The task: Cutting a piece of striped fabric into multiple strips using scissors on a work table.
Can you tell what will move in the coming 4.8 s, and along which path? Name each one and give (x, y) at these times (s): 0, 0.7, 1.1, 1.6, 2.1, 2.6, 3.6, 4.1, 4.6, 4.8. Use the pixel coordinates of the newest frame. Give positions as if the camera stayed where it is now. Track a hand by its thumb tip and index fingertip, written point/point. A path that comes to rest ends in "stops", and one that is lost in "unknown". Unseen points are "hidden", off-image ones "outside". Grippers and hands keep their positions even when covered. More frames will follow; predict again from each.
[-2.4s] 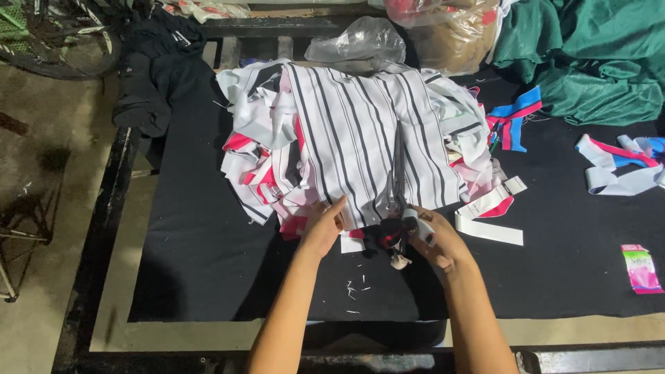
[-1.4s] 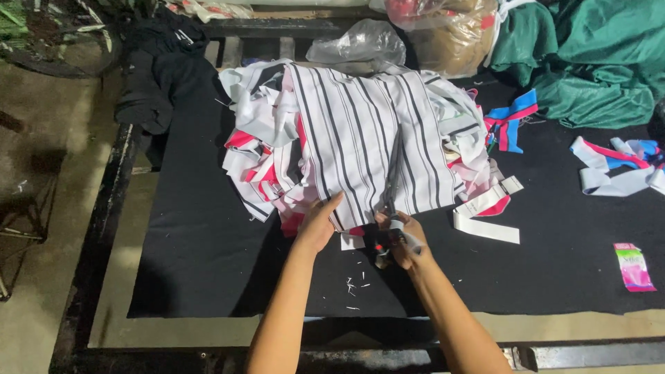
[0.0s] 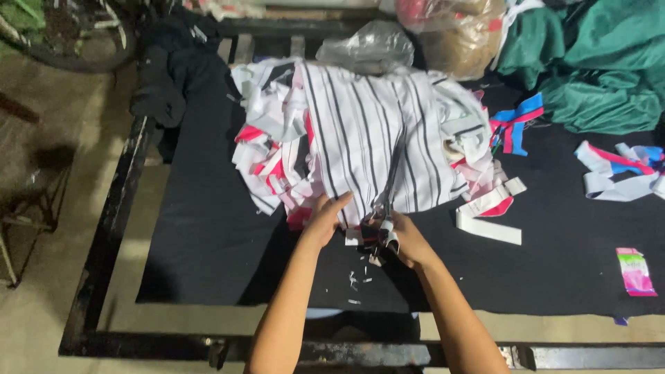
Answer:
large scissors with cloth-wrapped handles: (387, 204) (391, 199) (390, 199) (396, 202) (422, 280) (397, 303) (370, 261) stops
left hand: (348, 193)/(339, 192) (348, 194)/(335, 193) (353, 191)/(339, 191) (346, 192)/(333, 205) (354, 207)/(354, 190) (353, 207)/(349, 194) (354, 204)/(349, 186) stops
right hand: (365, 222)/(369, 218) (375, 214)/(380, 211) (372, 211)/(376, 211) (381, 209)/(381, 223) (431, 292)/(400, 289) (418, 340)/(389, 323) (363, 298)/(372, 297) (363, 285)/(359, 286) (360, 289)/(357, 292) (361, 292)/(359, 288)

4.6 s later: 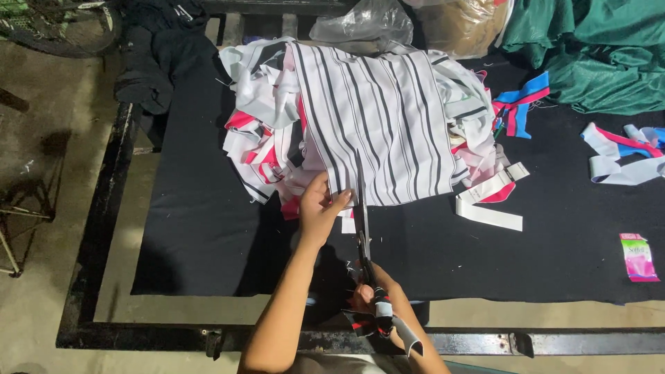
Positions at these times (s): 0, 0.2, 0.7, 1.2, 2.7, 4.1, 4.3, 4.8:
left hand: (349, 194)/(340, 174) (346, 192)/(337, 176) (345, 186)/(338, 192) (338, 183)/(339, 191) (336, 183)/(319, 180) (340, 188)/(322, 178) stops
right hand: (355, 281)/(353, 283) (356, 285)/(354, 280) (356, 290)/(354, 292) (355, 293)/(348, 279) (362, 291)/(355, 279) (371, 300)/(358, 276) (364, 286)/(359, 276) (365, 289)/(360, 283)

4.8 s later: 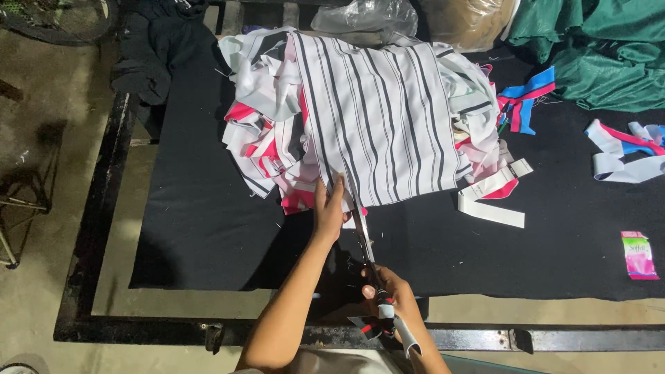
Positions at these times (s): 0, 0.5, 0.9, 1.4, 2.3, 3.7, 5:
large scissors with cloth-wrapped handles: (369, 252) (369, 256) (369, 256) (369, 256) (368, 241) (366, 239) (367, 230)
right hand: (365, 286)/(360, 279) (363, 285)/(360, 282) (364, 285)/(360, 284) (364, 286)/(361, 285) (363, 272)/(360, 261) (358, 268)/(359, 268) (361, 259)/(357, 253)

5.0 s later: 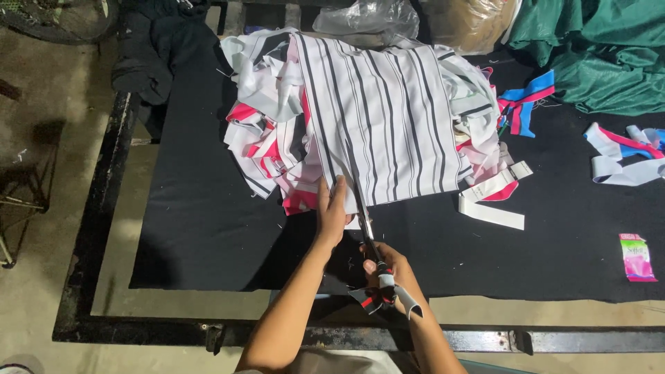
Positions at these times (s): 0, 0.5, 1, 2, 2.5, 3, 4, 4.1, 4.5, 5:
large scissors with cloth-wrapped handles: (369, 231) (363, 221) (363, 218) (362, 218) (363, 216) (360, 216) (412, 260) (442, 252) (487, 162) (484, 141)
left hand: (340, 180)/(323, 174) (339, 182)/(335, 172) (340, 183)/(334, 171) (341, 183)/(335, 171) (340, 183)/(339, 173) (342, 183)/(340, 173) (322, 175)/(318, 166) (320, 174)/(318, 167) (323, 174)/(318, 171) (329, 176)/(324, 176)
right hand: (362, 259)/(359, 254) (361, 253)/(357, 244) (355, 250)/(353, 245) (356, 249)/(355, 243) (357, 245)/(357, 241) (357, 245)/(358, 239) (419, 306)/(419, 279) (439, 295)/(446, 266) (466, 205)/(485, 196) (468, 202)/(498, 173)

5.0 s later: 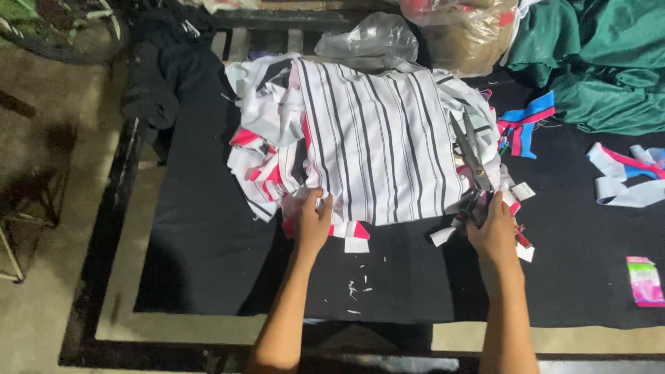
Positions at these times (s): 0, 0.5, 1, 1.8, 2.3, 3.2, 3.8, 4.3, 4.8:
white fabric with black stripes: (378, 143) (378, 141) (382, 145) (375, 168) (390, 154) (382, 144) (388, 141) (387, 142) (383, 144)
left hand: (330, 198)/(325, 197) (358, 203)/(344, 201) (342, 195)/(335, 197) (346, 196)/(332, 188) (360, 179)/(359, 168) (343, 179)/(323, 166) (350, 197)/(336, 189) (337, 189)/(333, 183) (339, 198)/(331, 191)
right hand: (469, 221)/(499, 192) (444, 210)/(444, 195) (453, 206)/(454, 200) (421, 251)/(435, 246) (445, 157)/(448, 163) (445, 183)/(447, 172) (464, 188)/(458, 190) (448, 190)/(458, 199) (433, 198)/(439, 211)

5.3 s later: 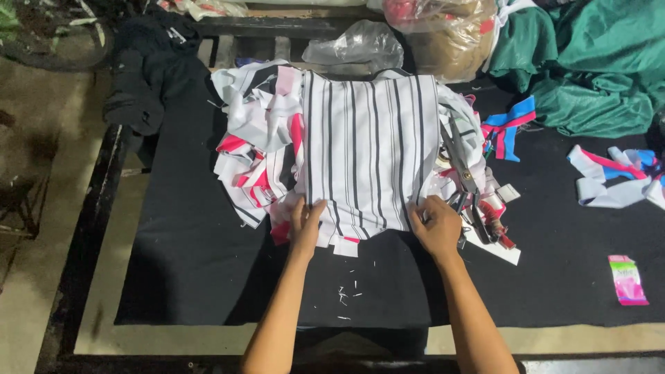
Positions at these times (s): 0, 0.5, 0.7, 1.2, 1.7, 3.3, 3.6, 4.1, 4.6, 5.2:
white fabric with black stripes: (370, 154) (370, 155) (371, 158) (390, 112) (373, 152) (370, 151) (368, 152) (377, 197) (383, 74) (373, 144)
left hand: (327, 202)/(311, 194) (314, 200)/(320, 200) (328, 211)/(330, 210) (308, 88)/(302, 100) (320, 172)/(312, 168) (316, 193)/(316, 195) (311, 189)/(304, 185) (351, 245)/(346, 254) (283, 61)/(274, 102) (339, 185)/(335, 180)
right hand: (412, 209)/(422, 218) (415, 210)/(422, 208) (435, 213)/(427, 212) (507, 92)/(501, 51) (428, 180)/(449, 155) (438, 233)/(442, 237) (428, 195)/(441, 190) (486, 189)/(481, 192) (517, 72)/(498, 44) (447, 174)/(457, 168)

